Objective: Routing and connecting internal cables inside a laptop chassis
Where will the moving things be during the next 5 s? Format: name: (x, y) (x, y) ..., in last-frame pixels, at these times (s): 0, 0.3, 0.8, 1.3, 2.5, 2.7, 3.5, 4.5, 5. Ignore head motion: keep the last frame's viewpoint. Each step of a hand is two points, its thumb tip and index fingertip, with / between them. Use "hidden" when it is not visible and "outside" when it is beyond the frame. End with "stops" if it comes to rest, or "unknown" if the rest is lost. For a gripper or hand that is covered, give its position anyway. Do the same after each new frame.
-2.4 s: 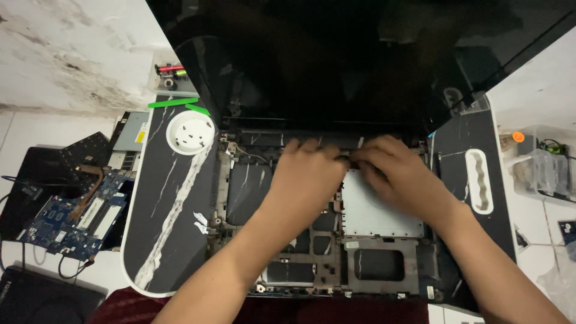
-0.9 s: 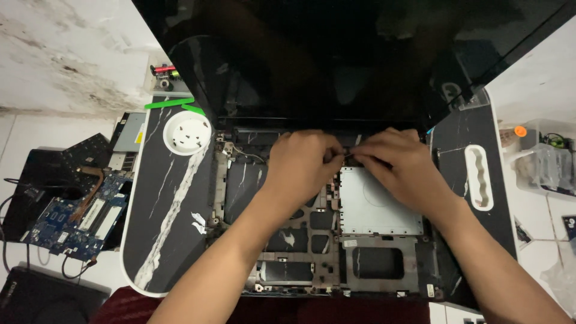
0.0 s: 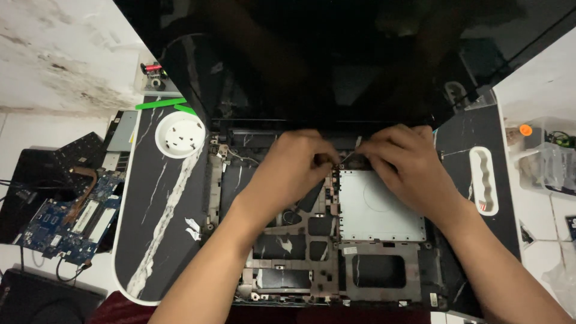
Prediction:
thin gray antenna cable: (347, 157) (347, 153) (347, 155) (346, 156) (347, 161) (347, 162) (358, 157) (359, 161) (366, 154)
left hand: (329, 165)/(337, 159) (333, 167)/(343, 158) (339, 159)/(339, 155) (335, 156)/(339, 152) (336, 169)/(338, 161) (336, 168)/(337, 156) (334, 172)/(344, 157) (327, 166)/(330, 166) (325, 166)/(328, 164)
right hand: (367, 150)/(360, 152) (354, 158)/(351, 156) (353, 156)/(347, 158) (355, 163)/(352, 162) (353, 172)/(352, 170) (355, 179)/(356, 171) (372, 158)/(367, 153) (390, 191)/(378, 182) (404, 150)/(402, 143)

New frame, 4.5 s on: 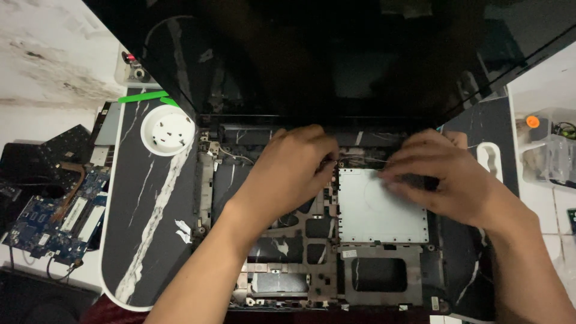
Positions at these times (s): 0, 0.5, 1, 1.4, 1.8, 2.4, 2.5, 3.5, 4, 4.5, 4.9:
thin gray antenna cable: (360, 159) (368, 152) (369, 148) (377, 146) stops
left hand: (326, 165)/(329, 164) (324, 164)/(327, 162) (330, 164)/(335, 157) (334, 166)/(344, 159) (332, 165)/(343, 156) (330, 166)/(345, 156) (330, 166)/(342, 158) stops
right hand: (393, 191)/(380, 181) (408, 147)/(407, 139) (406, 143)/(403, 133) (415, 149)/(411, 135) (414, 148)/(410, 134) (420, 143)/(416, 131) (418, 145)/(416, 130) (435, 159)/(421, 147) (429, 171)/(409, 161) (422, 171)/(409, 160) (421, 171)/(411, 166)

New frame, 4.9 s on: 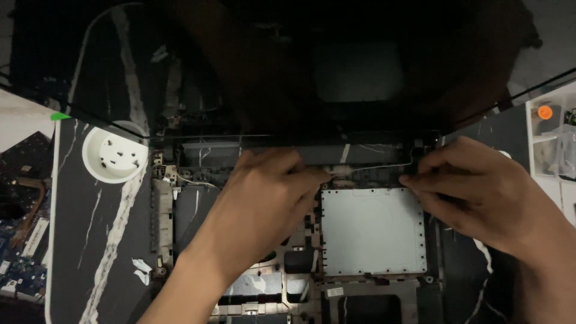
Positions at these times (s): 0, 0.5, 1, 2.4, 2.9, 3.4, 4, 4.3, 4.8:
thin gray antenna cable: (367, 167) (368, 171) (369, 174) (348, 180) (354, 181) (361, 183) (351, 173) (346, 172) (335, 172)
left hand: (309, 191)/(324, 182) (306, 188)/(316, 193) (313, 193)/(334, 179) (306, 193)/(326, 185) (304, 205)/(332, 186) (313, 194)/(336, 190) (303, 190)/(321, 178) (304, 196)/(315, 189) (296, 201)/(317, 194)
right hand: (420, 193)/(408, 185) (409, 188)/(408, 177) (406, 187)/(426, 175) (358, 196)/(359, 187) (369, 190)/(359, 192) (381, 192)/(364, 187) (396, 172)/(377, 170) (386, 172)/(369, 169) (357, 163)/(352, 169)

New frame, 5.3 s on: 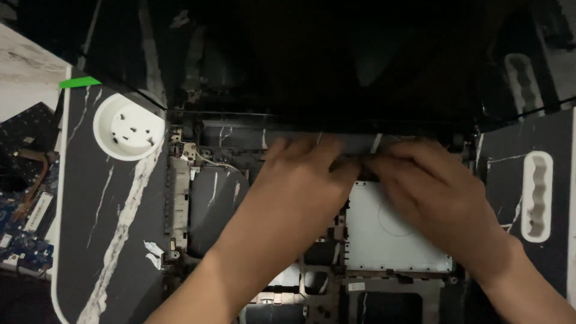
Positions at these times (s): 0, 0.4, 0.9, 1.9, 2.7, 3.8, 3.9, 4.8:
thin gray antenna cable: (369, 165) (370, 167) (363, 169) (374, 171) (376, 175) (375, 158) (372, 159) (372, 153)
left hand: (331, 187)/(341, 178) (338, 180)/(364, 160) (329, 193)/(352, 174) (327, 185)/(355, 173) (313, 191)/(361, 169) (313, 190)/(346, 176) (314, 186)/(343, 180) (314, 194)/(323, 190)
right hand: (380, 168)/(369, 161) (384, 183)/(379, 167) (396, 184)/(376, 170) (397, 181)/(386, 171) (404, 191)/(394, 186) (406, 152)/(405, 147) (409, 153)/(403, 146) (402, 138)/(413, 136)

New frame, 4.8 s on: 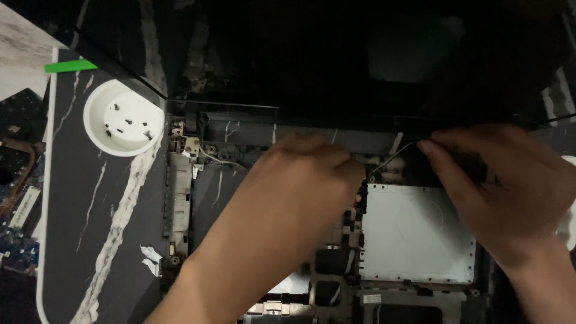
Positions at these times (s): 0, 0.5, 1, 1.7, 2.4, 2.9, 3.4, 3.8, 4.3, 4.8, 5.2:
thin gray antenna cable: (393, 156) (393, 159) (385, 169) (386, 180) hidden hidden hidden hidden hidden hidden hidden
left hand: (329, 198)/(339, 195) (328, 193)/(337, 199) (329, 193)/(340, 194) (332, 200)/(343, 201) (356, 188)/(370, 189) (362, 183)/(365, 193) (332, 198)/(352, 202) (346, 198)/(370, 194) (349, 197)/(374, 188) (354, 202)/(376, 181) (358, 200)/(372, 188)
right hand: (426, 140)/(438, 137) (445, 149)/(430, 142) (416, 166)/(411, 161) (408, 189)/(414, 178) (398, 188)/(406, 178) (386, 179)/(394, 177) (403, 181)/(396, 183) (402, 173)/(403, 168) (401, 181)/(395, 173) (401, 178)/(396, 167) (407, 180)/(403, 176)

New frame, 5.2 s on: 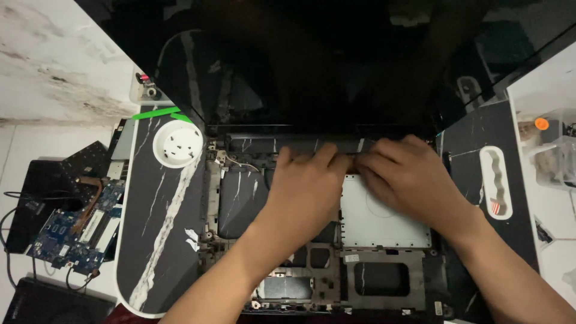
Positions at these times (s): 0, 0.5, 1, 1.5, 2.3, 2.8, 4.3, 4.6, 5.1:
thin gray antenna cable: hidden (353, 160) (348, 159) hidden hidden (382, 163) (349, 159) stops
slim black precision screwdriver: hidden hidden hidden hidden hidden (451, 167) (381, 163) (380, 172) (382, 168)
left hand: (332, 182)/(340, 173) (324, 178)/(347, 158) (326, 175)/(338, 170) (326, 184)/(343, 168) (336, 175)/(347, 163) (314, 173)/(342, 160) (317, 176)/(343, 161) (320, 178)/(327, 166) (302, 184)/(321, 182)
right hand: (363, 165)/(359, 162) (373, 160)/(361, 169) (370, 169)/(359, 166) (385, 171)/(356, 162) (375, 179)/(364, 170) (456, 182)/(459, 164) (387, 167)/(401, 159) (383, 176)/(379, 174) (388, 171)/(397, 164)

